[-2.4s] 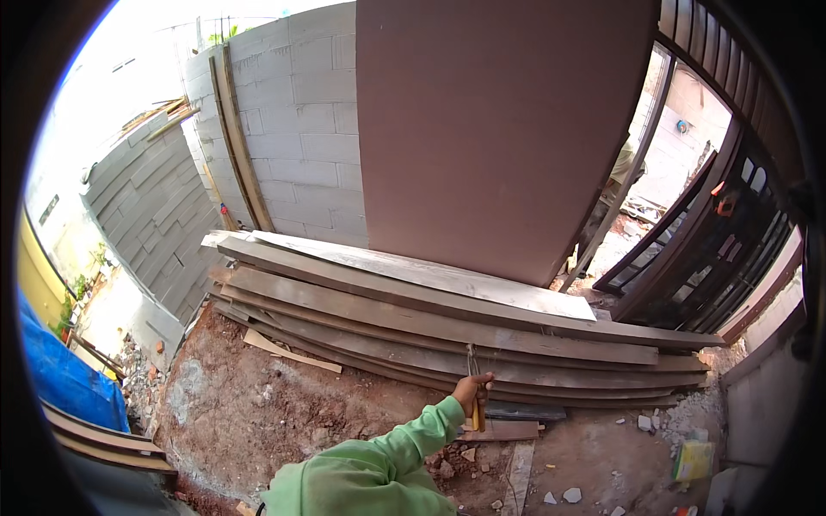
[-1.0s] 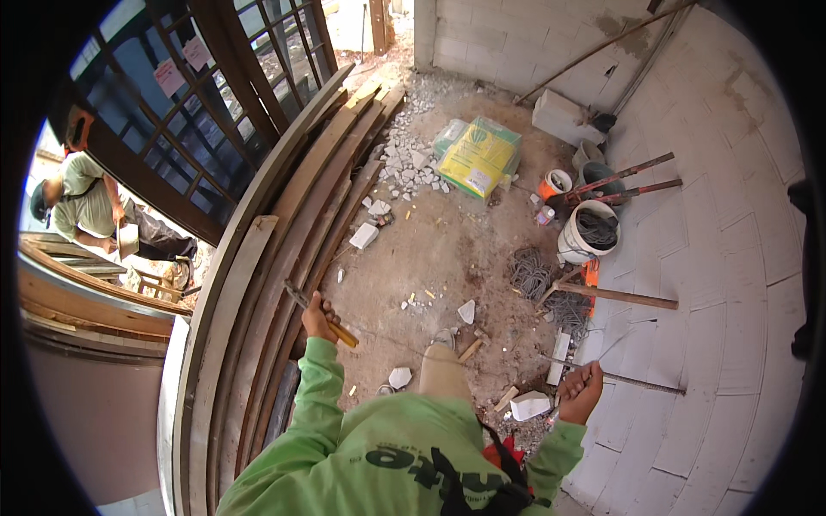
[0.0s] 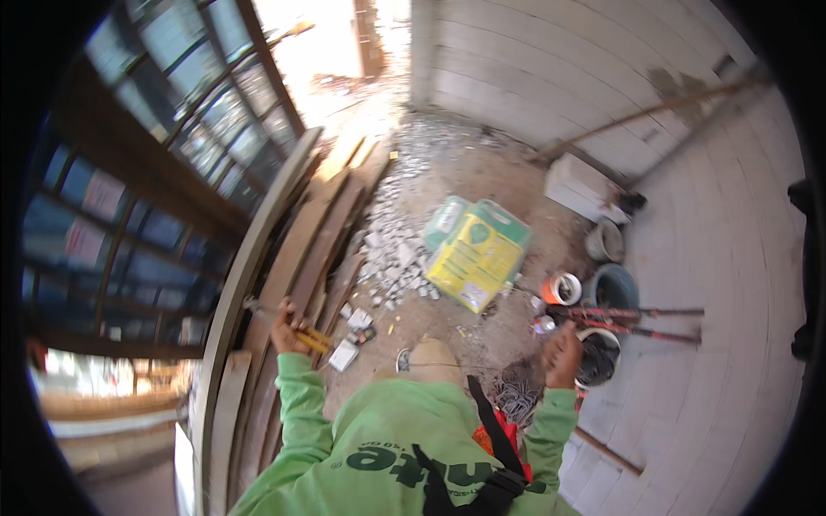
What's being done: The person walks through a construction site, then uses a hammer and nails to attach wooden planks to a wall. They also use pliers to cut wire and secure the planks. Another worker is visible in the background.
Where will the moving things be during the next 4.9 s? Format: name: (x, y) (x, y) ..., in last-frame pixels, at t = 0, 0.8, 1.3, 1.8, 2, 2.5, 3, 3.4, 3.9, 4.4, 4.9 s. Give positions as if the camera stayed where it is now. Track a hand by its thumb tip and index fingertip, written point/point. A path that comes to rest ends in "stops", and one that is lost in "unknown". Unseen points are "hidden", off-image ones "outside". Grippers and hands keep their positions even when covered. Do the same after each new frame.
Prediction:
yellow-handled pincer pliers: (287, 325) (348, 87) (385, 30) (407, 24) (406, 24) (383, 21) (329, 0) (285, 7) (259, 19) (234, 34) (215, 45)
thin tie wire: (432, 365) (416, 106) (394, 31) (392, 31) (392, 31) (390, 31) (302, 5) (274, 10) (250, 22) (222, 38) (210, 49)
left hand: (280, 303)/(285, 299) (362, 81)/(365, 85) (394, 25)/(397, 29) (412, 24)/(414, 27) (409, 21)/(412, 24) (376, 28)/(379, 31) (300, 5)/(302, 11) (273, 6)/(275, 11) (247, 16)/(249, 21) (221, 31)/(220, 35) (209, 44)/(209, 48)
right hand: (572, 323)/(565, 346) (453, 72)/(454, 88) (414, 33)/(419, 31) (421, 31)/(418, 12) (424, 29)/(413, 18) (396, 20)/(386, 23) (331, 0)/(327, 4) (293, 7)/(281, 5) (264, 17)/(255, 18) (236, 33)/(233, 34) (217, 43)/(213, 47)

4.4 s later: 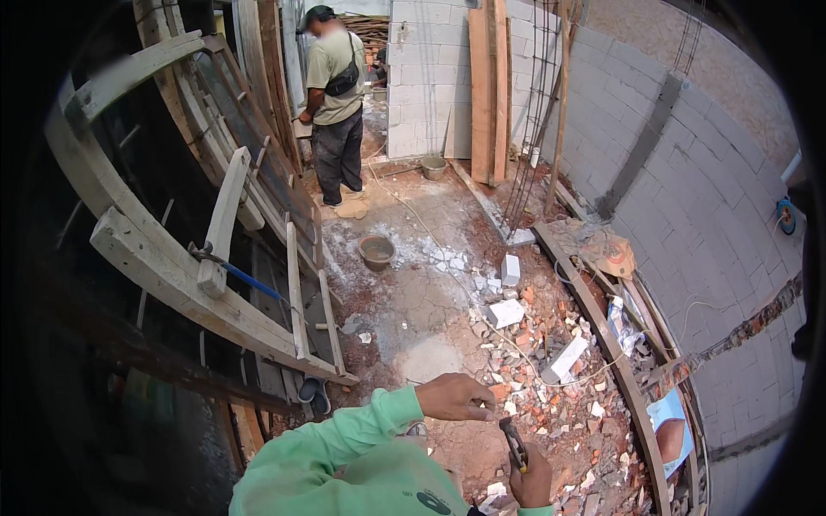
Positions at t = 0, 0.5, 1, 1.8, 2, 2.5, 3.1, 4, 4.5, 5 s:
yellow-handled pincer pliers: (518, 453) (528, 389) (541, 373) (536, 387) (538, 379) (550, 374) (544, 380) (560, 335) (558, 348) (572, 354)
thin tie wire: (497, 414) (499, 366) (508, 362) (505, 359) (505, 357) (516, 346) (514, 344) (512, 317) (535, 323) (546, 332)
left hand: (491, 419)/(489, 411) (495, 367)/(495, 364) (512, 363)/(503, 360) (510, 363)/(502, 360) (508, 359)/(502, 357) (518, 345)/(513, 344) (522, 342)/(516, 341) (504, 326)/(498, 328) (527, 314)/(542, 315) (532, 315)/(534, 308)
right hand: (513, 461)/(519, 453) (530, 397)/(527, 382) (539, 384)/(541, 379) (535, 406)/(533, 398) (542, 397)/(537, 369) (557, 368)/(554, 386) (549, 400)/(551, 402) (566, 346)/(560, 330) (547, 347)/(538, 358) (557, 353)/(554, 355)

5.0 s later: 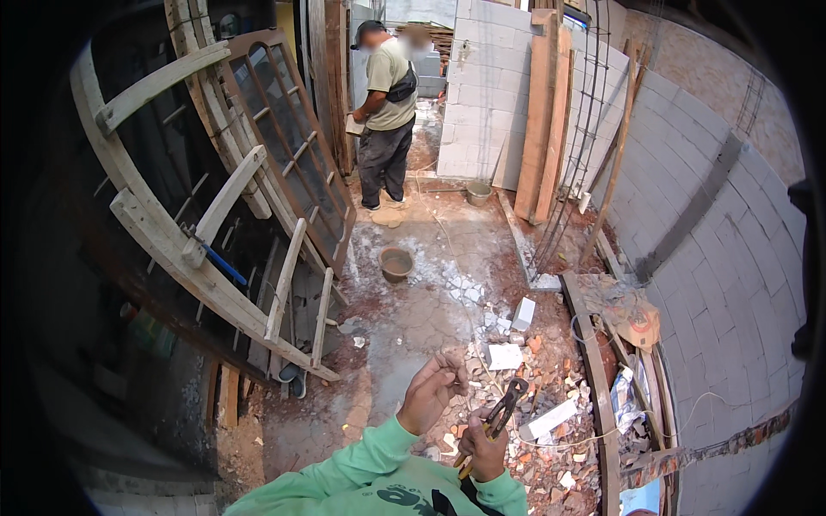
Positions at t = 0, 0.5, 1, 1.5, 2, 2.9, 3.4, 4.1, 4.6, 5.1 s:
yellow-handled pincer pliers: (492, 426) (505, 432) (522, 342) (499, 242) (499, 199) (498, 143) (477, 127) (461, 106) hidden hidden
thin tie wire: (465, 393) (481, 413) (494, 325) (476, 232) (480, 193) (485, 139) (467, 123) (444, 90) hidden hidden
left hand: (447, 371)/(455, 364) (479, 398)/(483, 392) (483, 315)/(488, 314) (467, 217)/(471, 223) (472, 185)/(475, 189) (480, 131)/(482, 135) (463, 115)/(464, 119) (437, 84)/(437, 91) (411, 51)/(411, 53) (349, 58)/(346, 56)
right hand: (472, 419)/(472, 420) (486, 432)/(488, 434) (502, 337)/(502, 342) (481, 241)/(483, 245) (486, 200)/(488, 203) (489, 143)/(491, 146) (472, 128)/(473, 130) (456, 106)/(458, 108) (446, 116)/(445, 117) (429, 114)/(431, 115)

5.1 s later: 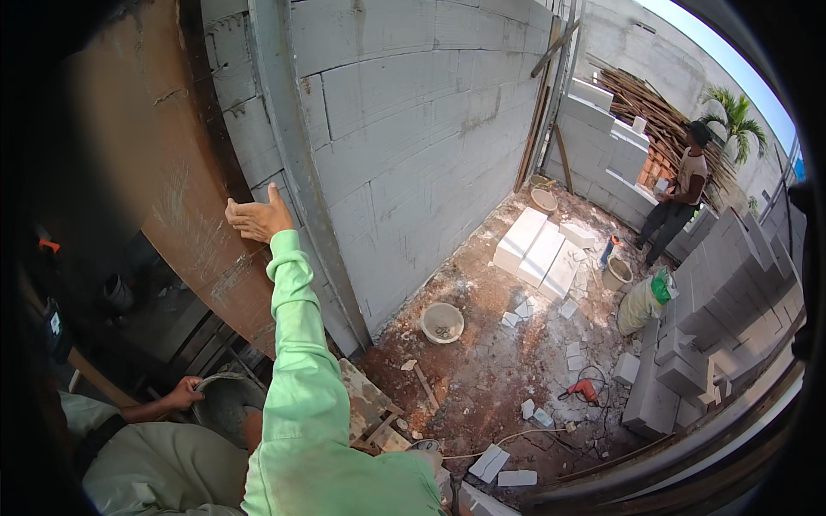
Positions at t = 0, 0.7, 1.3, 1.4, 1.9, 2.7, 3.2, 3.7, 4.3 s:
yellow-handled pincer pliers: hidden (509, 434) (568, 289) (571, 260) (555, 185) (578, 149) (581, 144) (578, 136) (578, 130)
thin tie wire: hidden hidden hidden hidden (542, 190) (570, 149) (565, 127) (566, 125) (571, 123)
left hand: (272, 185)/(230, 197) (233, 199)/(200, 206) (209, 231)/(185, 268) (267, 245)/(243, 280) (531, 191)/(534, 200) (565, 147)/(567, 150) (549, 108)/(550, 110) stops
right hand: (435, 502)/(442, 502) (497, 440)/(498, 445) (563, 291)/(565, 296) (566, 261)/(567, 265) (551, 185)/(553, 190) (575, 147)/(575, 151) (580, 143)/(580, 147) (577, 134)/(573, 137) (579, 129)/(577, 132)

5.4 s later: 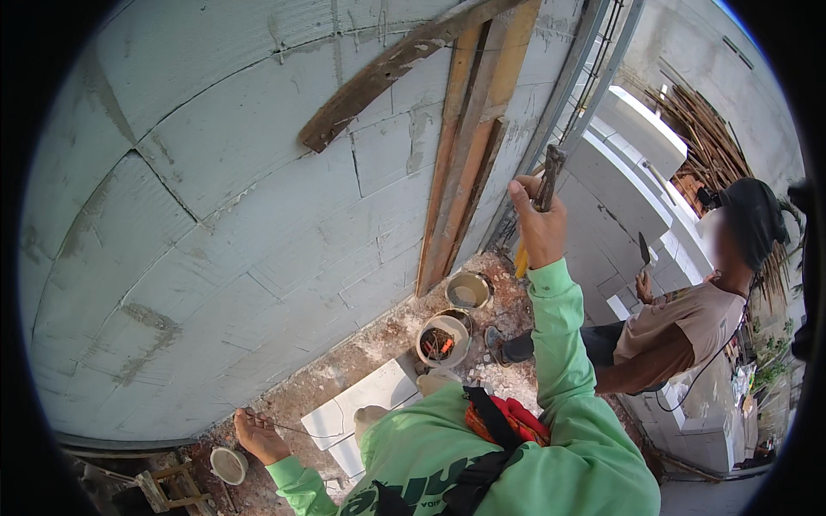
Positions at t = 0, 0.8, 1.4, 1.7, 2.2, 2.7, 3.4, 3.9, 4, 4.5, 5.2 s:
yellow-handled pincer pliers: (541, 204) (480, 87) (475, 84) (469, 91) (466, 92) (469, 90) (503, 160) (506, 116) (508, 115) (513, 114) (455, 248)
thin tie wire: (329, 435) (377, 385) (386, 333) (454, 157) (323, 235) (315, 257) (368, 247) (449, 153) (431, 170) (428, 203) (428, 228)
left hand: (237, 413)/(242, 414) (296, 366)/(300, 369) (338, 274)/(338, 287) (444, 115)/(436, 108) (463, 34)/(483, 32) (471, 33)/(470, 31) (467, 38)/(482, 31) (452, 162)/(438, 149) (431, 181)/(417, 170) (427, 212)/(411, 208) (363, 165)/(385, 192)
right hand: (513, 188)/(519, 188) (444, 83)/(496, 79) (444, 85)/(491, 79) (442, 96)/(488, 85) (441, 100)/(484, 87) (443, 98)/(480, 86) (492, 154)/(496, 153) (500, 111)/(502, 106) (501, 108)/(502, 103) (504, 109)/(500, 104) (449, 249)/(439, 256)

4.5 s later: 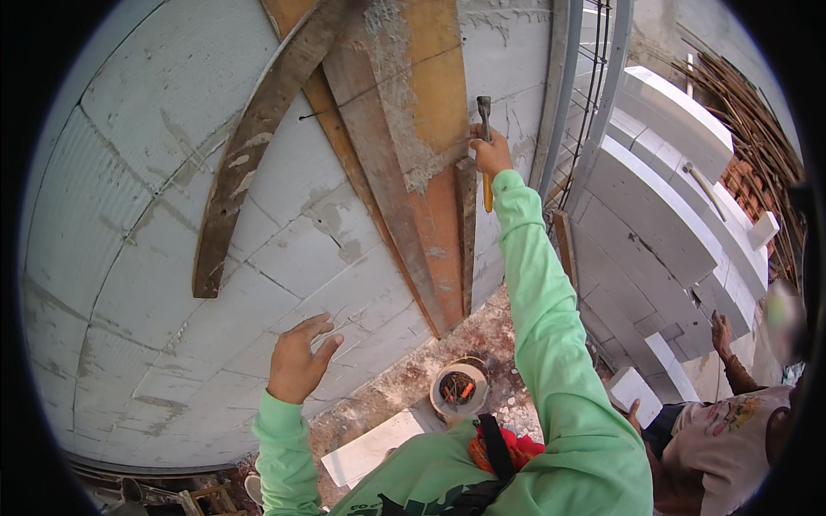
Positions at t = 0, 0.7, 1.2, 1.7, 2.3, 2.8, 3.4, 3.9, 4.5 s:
yellow-handled pincer pliers: (487, 144) (380, 372) (412, 371) (458, 342) (489, 325) (529, 312) (575, 194) hidden hidden
thin tie wire: (346, 322) (338, 361) (327, 375) (339, 331) (380, 286) (391, 313) (175, 164) hidden hidden
left hand: (339, 339)/(328, 329) (254, 304)/(277, 334) (219, 335)/(237, 359) (243, 317)/(284, 347) (348, 329)/(335, 298) (292, 336)/(272, 343) (34, 285)/(43, 290) unknown
right hand: (472, 142)/(469, 134) (368, 379)/(364, 382) (393, 383)/(406, 381) (429, 351)/(433, 352) (452, 329)/(455, 330) (491, 319)/(499, 311) (546, 189)/(543, 174) unknown

